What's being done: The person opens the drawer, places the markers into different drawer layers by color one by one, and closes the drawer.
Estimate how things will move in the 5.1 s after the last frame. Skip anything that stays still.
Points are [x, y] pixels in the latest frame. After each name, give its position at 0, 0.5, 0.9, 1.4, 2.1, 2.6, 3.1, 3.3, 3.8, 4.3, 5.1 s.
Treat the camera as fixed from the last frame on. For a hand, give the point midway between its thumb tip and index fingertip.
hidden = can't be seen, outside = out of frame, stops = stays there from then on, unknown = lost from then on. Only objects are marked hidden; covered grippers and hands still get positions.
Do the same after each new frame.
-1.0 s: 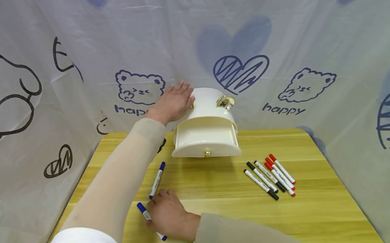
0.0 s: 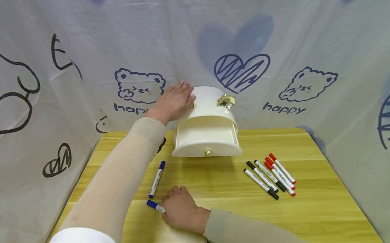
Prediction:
blue-capped white marker: [165, 211] [192, 197] [199, 196] [200, 195] [199, 195] [201, 188] [209, 156] [212, 139] [208, 126] [206, 130] [206, 130]
right hand: [167, 207] [194, 194] [201, 192] [201, 191] [200, 191] [204, 185] [213, 155] [215, 139] [211, 128] [208, 131] [208, 131]

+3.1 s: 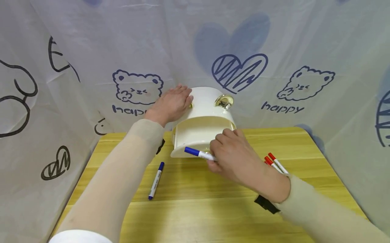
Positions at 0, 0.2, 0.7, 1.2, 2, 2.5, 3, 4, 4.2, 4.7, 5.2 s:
blue-capped white marker: [208, 157] [211, 139] [207, 126] [205, 130] [205, 131] [204, 131] [202, 136] [205, 141] stops
right hand: [211, 156] [213, 140] [209, 129] [206, 132] [206, 132] [206, 132] [204, 131] [167, 180] [161, 186] [155, 189] [163, 188]

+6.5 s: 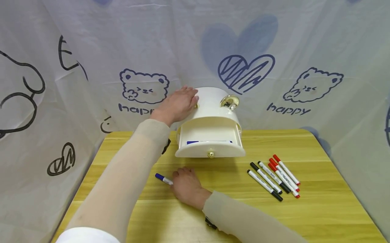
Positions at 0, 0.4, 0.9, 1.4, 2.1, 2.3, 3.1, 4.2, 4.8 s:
blue-capped white marker: [172, 184] [189, 188] [213, 189] [214, 185] [219, 181] [223, 169] [220, 119] [216, 122] [215, 125]
right hand: [175, 180] [192, 183] [215, 188] [214, 186] [219, 178] [224, 167] [222, 119] [218, 123] [216, 126]

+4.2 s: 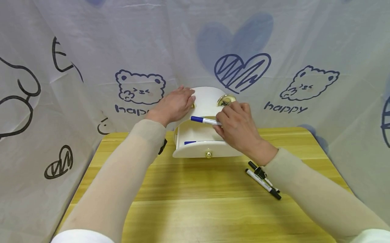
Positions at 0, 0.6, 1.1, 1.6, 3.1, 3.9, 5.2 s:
blue-capped white marker: [213, 122] [212, 125] [212, 128] [212, 137] stops
right hand: [215, 122] [213, 126] [213, 127] [212, 122] [206, 156] [207, 153] [208, 147]

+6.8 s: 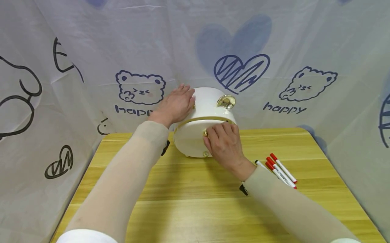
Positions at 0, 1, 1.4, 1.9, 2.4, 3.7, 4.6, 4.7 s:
right hand: [206, 132] [205, 129] [205, 129] [205, 129] [208, 136] [205, 141] stops

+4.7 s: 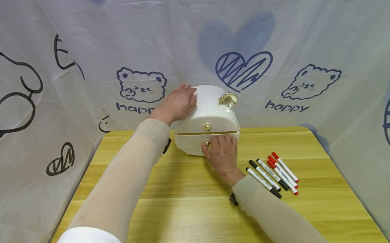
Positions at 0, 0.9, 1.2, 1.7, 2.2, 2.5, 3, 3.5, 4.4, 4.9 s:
white rectangular drawer with gold knob: [207, 142] [208, 145] [208, 146] [208, 148] [208, 152] [209, 154] [209, 157] [210, 159] stops
right hand: [206, 142] [207, 148] [207, 150] [207, 152] [207, 157] [208, 160] [209, 164] [209, 166] stops

